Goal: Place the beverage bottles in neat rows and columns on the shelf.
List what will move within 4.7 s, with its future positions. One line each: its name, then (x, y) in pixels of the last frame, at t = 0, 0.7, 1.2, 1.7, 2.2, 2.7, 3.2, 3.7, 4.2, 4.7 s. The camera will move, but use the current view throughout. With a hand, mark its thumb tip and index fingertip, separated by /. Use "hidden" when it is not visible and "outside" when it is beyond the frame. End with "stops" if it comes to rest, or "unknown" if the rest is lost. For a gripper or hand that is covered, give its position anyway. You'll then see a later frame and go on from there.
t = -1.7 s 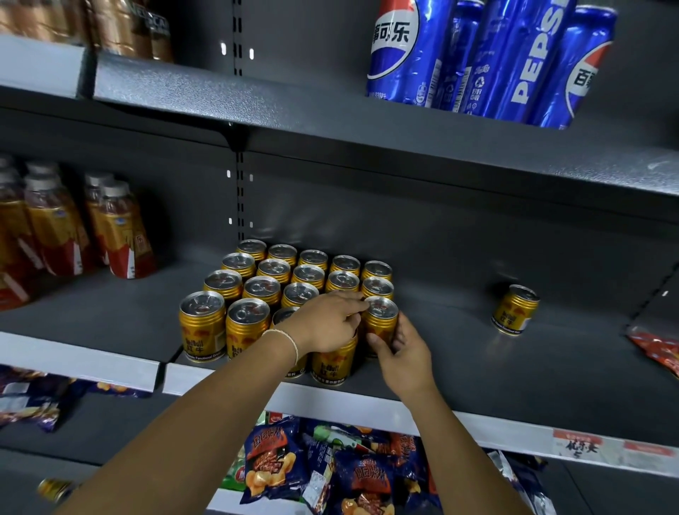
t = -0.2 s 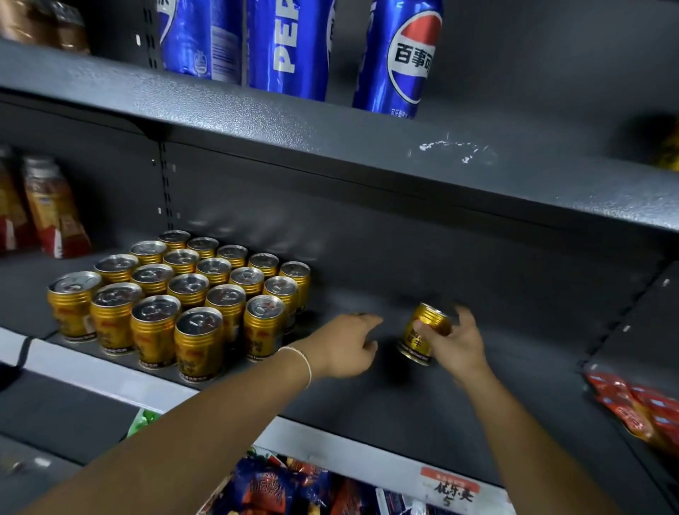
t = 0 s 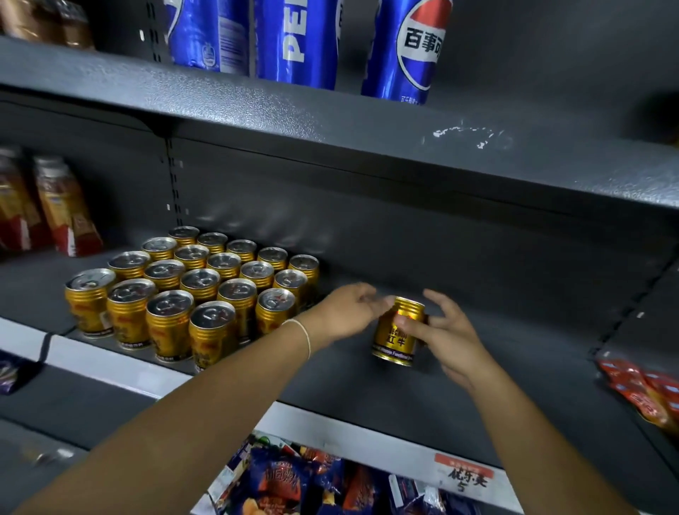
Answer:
gold Red Bull can: (398, 331) (245, 326) (214, 348) (221, 346) (219, 346) (198, 335) (202, 335) (196, 346) (196, 346) (220, 347)
left hand: (392, 302)/(380, 292) (287, 261)/(291, 277) (222, 305)/(234, 289) (230, 318)/(248, 287) (233, 319)/(252, 287) (169, 328)/(196, 275) (155, 326)/(180, 266) (125, 327)/(91, 257) (110, 327)/(64, 253) (105, 319)/(97, 283)
right hand: (395, 321)/(419, 290) (267, 332)/(304, 302) (236, 366)/(263, 324) (233, 367)/(264, 333) (224, 366)/(263, 329) (173, 342)/(236, 289) (176, 340)/(237, 299) (150, 340)/(187, 296) (143, 329)/(193, 293) (189, 339)/(230, 313)

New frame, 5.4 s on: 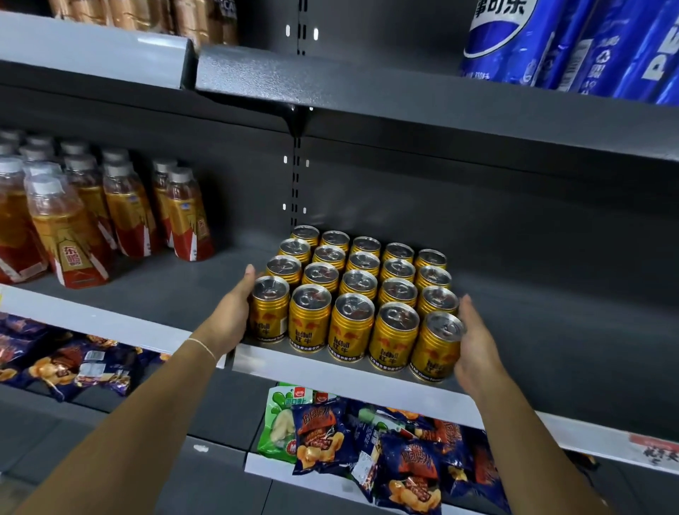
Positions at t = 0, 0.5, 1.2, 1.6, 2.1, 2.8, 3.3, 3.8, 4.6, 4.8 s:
left hand: (255, 264)/(282, 282) (262, 241)/(293, 260) (281, 221)/(301, 241) (279, 218)/(296, 238) (293, 229)/(292, 226) (320, 283)/(321, 257) (297, 268)/(297, 268) (155, 258)/(162, 247) (139, 249)/(149, 214) (142, 250)/(152, 215)
right hand: (457, 295)/(432, 301) (451, 272)/(422, 287) (452, 254)/(438, 266) (456, 251)/(440, 263) (434, 245)/(446, 240) (325, 286)/(346, 265) (323, 275)/(340, 268) (209, 257)/(224, 242) (186, 239)/(200, 221) (180, 236)/(197, 223)

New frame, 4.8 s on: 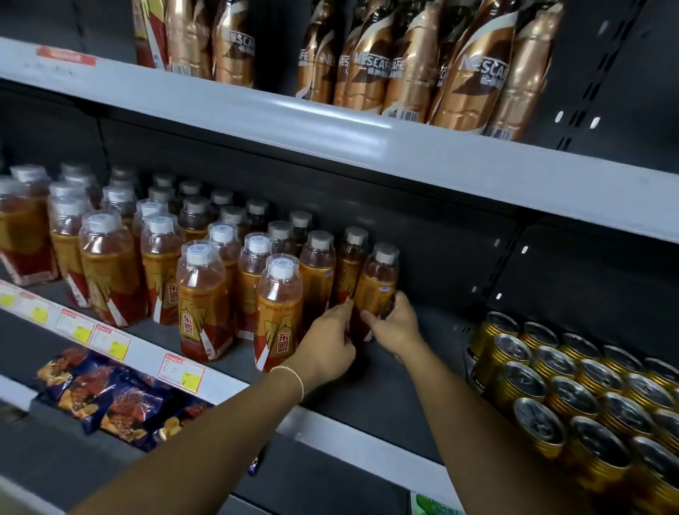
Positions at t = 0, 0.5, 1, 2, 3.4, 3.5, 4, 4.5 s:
amber energy drink bottle: (375, 290) (409, 315) (445, 311) (447, 302) (449, 285) stops
amber energy drink bottle: (278, 314) (278, 314) (278, 314) (278, 314) (301, 324) (315, 323) (413, 342) (444, 334)
left hand: (344, 338)/(349, 295) (375, 310)/(386, 320) (399, 324)/(409, 328) (397, 331)/(398, 328) (309, 271)/(313, 248) (320, 283)/(319, 251) (380, 325)/(395, 339) (402, 320)/(421, 338)
right hand: (362, 314)/(377, 299) (384, 347)/(420, 328) (420, 337)/(455, 331) (422, 328)/(452, 324) (272, 353)/(303, 310) (282, 359)/(318, 316) (380, 368)/(420, 335) (414, 367)/(454, 349)

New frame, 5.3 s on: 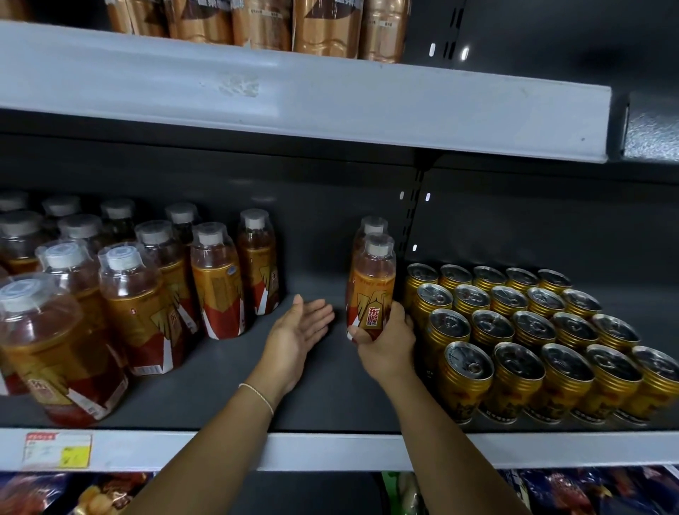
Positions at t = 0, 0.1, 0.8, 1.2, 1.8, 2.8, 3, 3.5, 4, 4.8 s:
amber energy drink bottle: (371, 289) (371, 289) (371, 267) stops
amber energy drink bottle: (259, 262) (259, 262) (259, 262) (259, 262) (269, 288) (362, 335) (377, 328) (380, 324) (381, 322) (380, 309)
left hand: (298, 297)/(326, 302) (297, 298)/(324, 303) (225, 322)/(230, 300) (226, 347)/(228, 309) (237, 353)/(243, 314) (318, 361)/(337, 338) (329, 359)/(348, 340) (340, 357)/(350, 331) (331, 353)/(346, 333) (264, 364)/(271, 331)
right hand: (352, 328)/(385, 303) (352, 329)/(391, 299) (307, 320)/(328, 287) (254, 293)/(271, 276) (258, 317)/(290, 294) (340, 373)/(372, 327) (355, 366)/(389, 324) (361, 356)/(396, 322) (362, 356)/(396, 327) (354, 366)/(361, 356)

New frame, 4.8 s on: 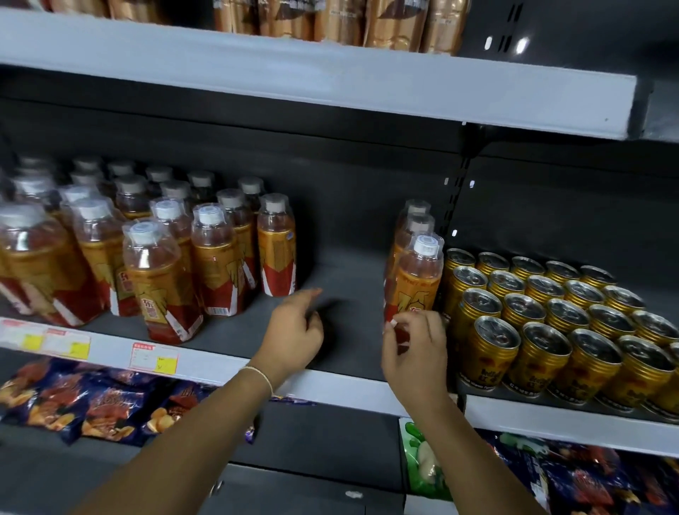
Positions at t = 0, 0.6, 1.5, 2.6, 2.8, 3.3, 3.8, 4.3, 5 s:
amber energy drink bottle: (277, 245) (278, 246) (317, 290) (416, 322) (417, 321) (415, 320) (415, 318) (414, 320) (421, 323)
left hand: (311, 316)/(318, 290) (252, 285)/(253, 251) (308, 325)/(306, 290) (397, 360)/(395, 325) (399, 357)/(391, 319) (396, 357)/(390, 318) (374, 288)/(369, 275) (387, 247)/(430, 262) (399, 256)/(418, 266)
right hand: (388, 326)/(395, 318) (276, 269)/(288, 238) (310, 322)/(327, 293) (402, 356)/(426, 323) (405, 355)/(428, 323) (412, 355)/(428, 324) (391, 364)/(431, 329) (389, 362)/(439, 329) (393, 366)/(443, 333)

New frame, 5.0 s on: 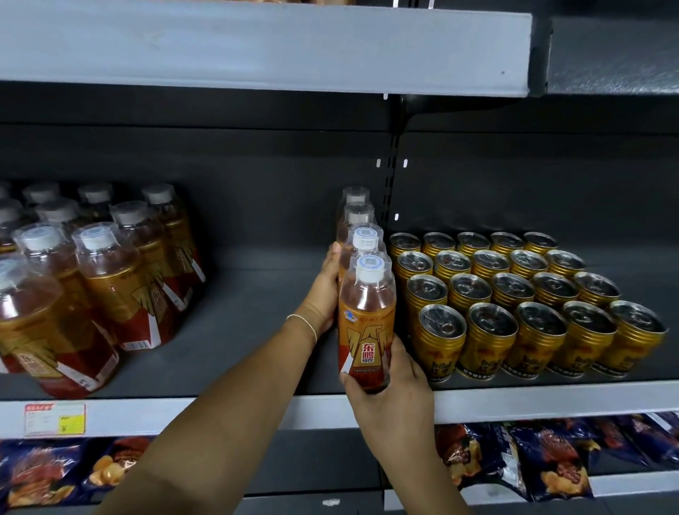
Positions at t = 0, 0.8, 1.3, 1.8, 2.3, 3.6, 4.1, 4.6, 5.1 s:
amber energy drink bottle: (367, 323) (376, 321) (375, 320) (375, 318) (388, 319) stops
amber energy drink bottle: (45, 329) (45, 329) (45, 329) (45, 329) (45, 329) (180, 316) (272, 270) (286, 239) (289, 235)
left hand: (340, 251)/(364, 258) (342, 271)/(376, 278) (345, 279)/(366, 285) (341, 292)/(342, 286) (218, 292)/(228, 272) (143, 340)/(170, 317) (229, 314)/(255, 284) (226, 319)/(248, 289) (229, 311)/(240, 285)
right hand: (341, 375)/(392, 329) (352, 372)/(401, 327) (352, 370)/(402, 327) (353, 372)/(399, 329) (261, 333)/(270, 300) (182, 350)/(192, 305) (258, 303)/(290, 278) (277, 270)/(303, 258) (279, 266)/(306, 252)

